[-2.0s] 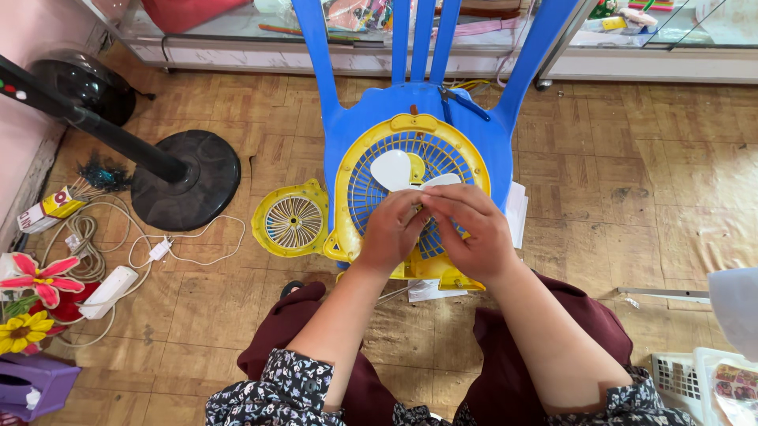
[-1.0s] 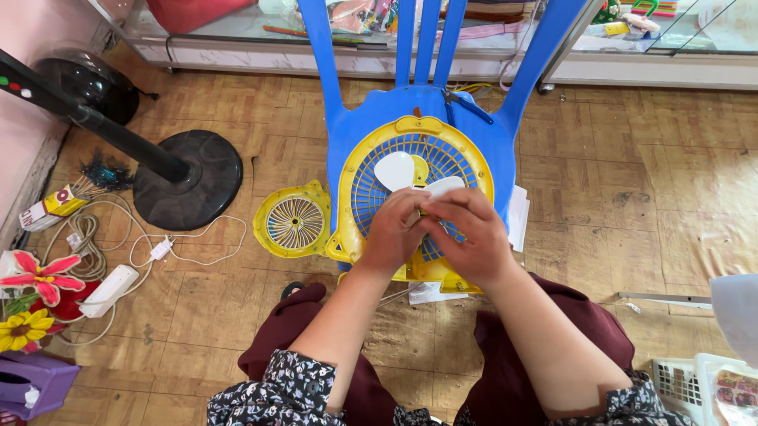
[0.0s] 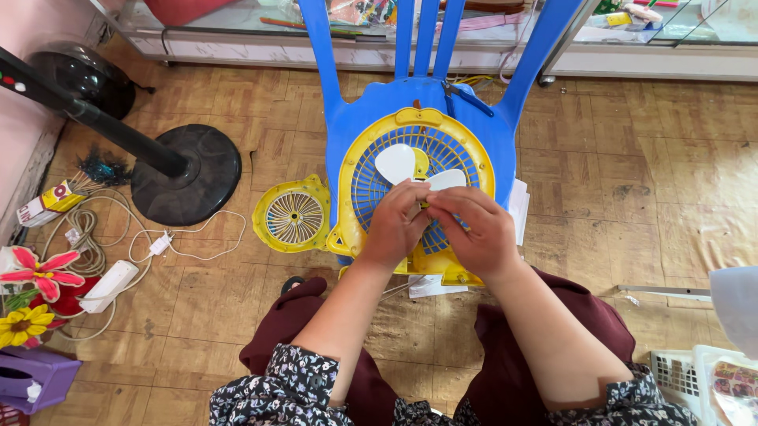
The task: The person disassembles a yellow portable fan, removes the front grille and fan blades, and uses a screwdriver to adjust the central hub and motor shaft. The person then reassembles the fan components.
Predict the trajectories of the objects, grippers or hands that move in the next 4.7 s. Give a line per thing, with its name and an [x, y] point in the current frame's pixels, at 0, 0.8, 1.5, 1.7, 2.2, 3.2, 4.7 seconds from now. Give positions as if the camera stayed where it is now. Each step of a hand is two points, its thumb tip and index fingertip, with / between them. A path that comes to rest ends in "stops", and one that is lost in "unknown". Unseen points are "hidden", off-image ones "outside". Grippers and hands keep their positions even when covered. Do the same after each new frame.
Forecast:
left hand: [438, 211]/[434, 193] [421, 212]/[429, 185] [417, 218]/[436, 196] [420, 218]/[438, 197] [420, 205]/[426, 202] [431, 212]/[439, 194] [422, 214]/[436, 188]
right hand: [435, 211]/[433, 197] [447, 208]/[434, 189] [461, 225]/[464, 189] [480, 188]/[476, 171] [477, 193]/[487, 181] [455, 200]/[462, 180] [452, 202]/[461, 181]

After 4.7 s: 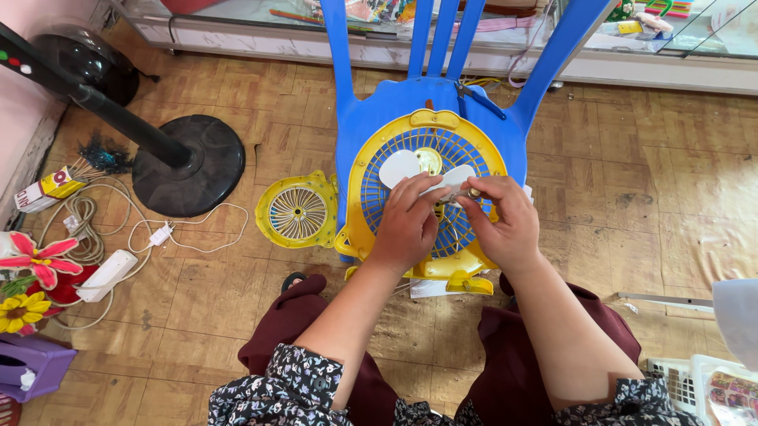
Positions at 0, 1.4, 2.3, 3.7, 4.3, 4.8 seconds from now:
left hand: [430, 213]/[446, 187] [447, 211]/[447, 197] [447, 214]/[443, 196] [444, 209]/[444, 195] stops
right hand: [462, 202]/[472, 181] [452, 215]/[453, 195] [446, 213]/[455, 195] [447, 218]/[452, 196] [448, 211]/[450, 189] [440, 213]/[454, 196]

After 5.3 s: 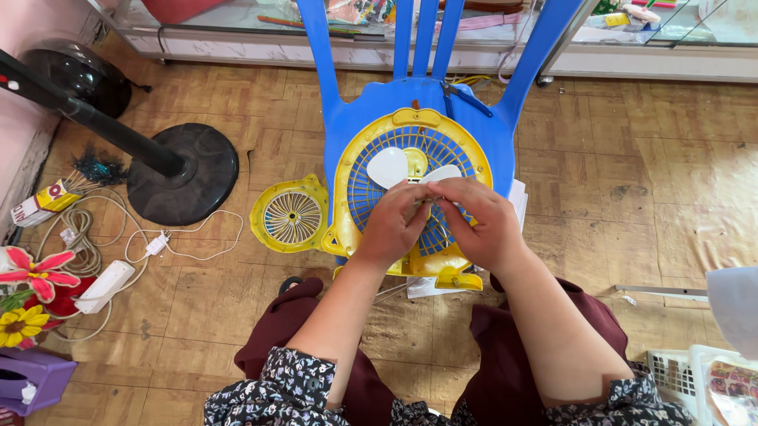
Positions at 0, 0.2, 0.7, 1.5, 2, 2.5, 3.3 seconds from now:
left hand: [428, 205]/[432, 193] [427, 210]/[434, 192] [428, 211]/[437, 194] [432, 212]/[428, 194] [426, 209]/[434, 190] [428, 209]/[431, 189] [424, 224]/[442, 209]
right hand: [442, 205]/[434, 186] [442, 201]/[438, 188] [430, 208]/[446, 194] [428, 209]/[428, 192] [435, 206]/[428, 187] [434, 206]/[426, 188] [462, 189]/[461, 201]

